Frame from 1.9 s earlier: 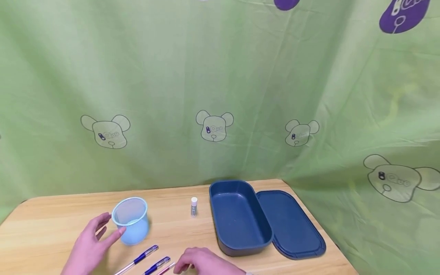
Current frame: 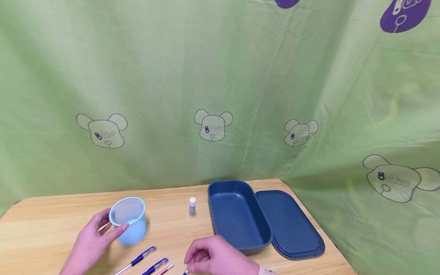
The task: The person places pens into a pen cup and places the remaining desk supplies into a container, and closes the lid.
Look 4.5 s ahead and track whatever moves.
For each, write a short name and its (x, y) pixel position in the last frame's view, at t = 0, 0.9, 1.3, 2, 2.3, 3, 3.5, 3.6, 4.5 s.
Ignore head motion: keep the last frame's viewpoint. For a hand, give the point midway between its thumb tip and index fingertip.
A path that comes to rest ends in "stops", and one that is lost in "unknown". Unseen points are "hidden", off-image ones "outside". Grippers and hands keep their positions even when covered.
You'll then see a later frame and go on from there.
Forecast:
dark blue pencil: hidden (182, 248) (170, 226) (159, 197) (156, 192) (146, 206) stops
right hand: (198, 264) (203, 214) (206, 189) (196, 169) (191, 166) (173, 180) (170, 186) (171, 187) (177, 238)

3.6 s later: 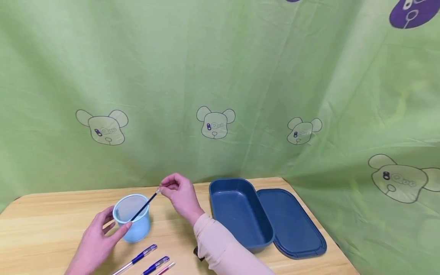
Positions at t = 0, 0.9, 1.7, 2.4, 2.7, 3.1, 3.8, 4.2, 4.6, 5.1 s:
red pencil: (164, 270) (164, 270) (161, 272) (167, 272) (170, 273) (170, 274) (159, 261) (164, 250) (164, 238) (168, 208)
right hand: (172, 185) (179, 237) (183, 262) (185, 268) (184, 270) (186, 270) (185, 240) (190, 218) (195, 207) (205, 184)

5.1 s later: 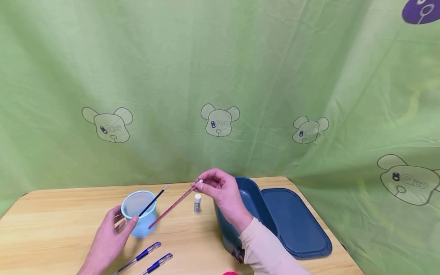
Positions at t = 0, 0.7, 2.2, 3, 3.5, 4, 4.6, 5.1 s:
red pencil: (173, 206) (169, 189) (153, 203) stops
right hand: (209, 183) (204, 169) (182, 189) (179, 219) (173, 243) (176, 253) (176, 258) (180, 259)

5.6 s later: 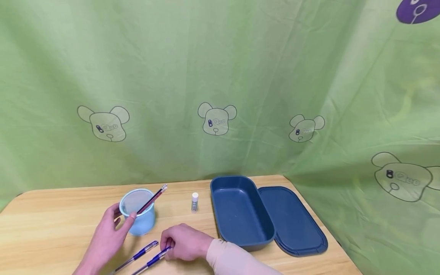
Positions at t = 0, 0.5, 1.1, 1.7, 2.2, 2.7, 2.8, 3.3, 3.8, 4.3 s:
blue gel pen: (151, 263) (156, 249) (163, 242) (167, 227) (171, 210) (174, 183) (172, 179) (164, 175) (158, 184) (148, 196)
right hand: (176, 251) (180, 231) (183, 218) (189, 209) (198, 195) (203, 171) (201, 166) (190, 162) (181, 169) (178, 176)

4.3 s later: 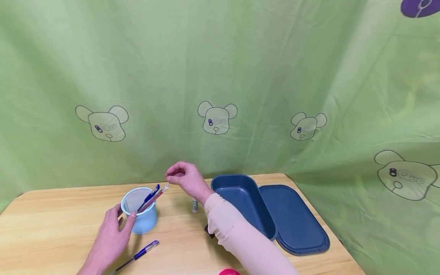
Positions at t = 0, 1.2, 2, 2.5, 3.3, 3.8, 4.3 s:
blue gel pen: (135, 257) (135, 257) (135, 257) (136, 256) (139, 261) (142, 252) (169, 220)
right hand: (178, 176) (182, 195) (159, 239) (158, 245) (167, 252) (167, 237) (187, 200)

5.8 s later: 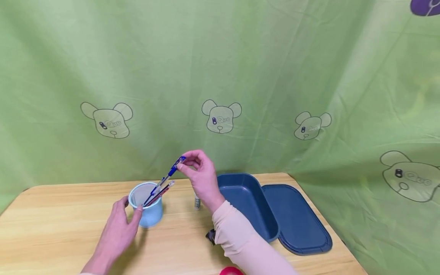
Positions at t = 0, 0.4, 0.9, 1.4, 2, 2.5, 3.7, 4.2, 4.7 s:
blue gel pen: (168, 176) (163, 184) (157, 193) (157, 195) stops
right hand: (192, 161) (184, 170) (175, 181) (173, 185) (172, 187) (181, 184) (273, 188) (278, 199) (278, 200)

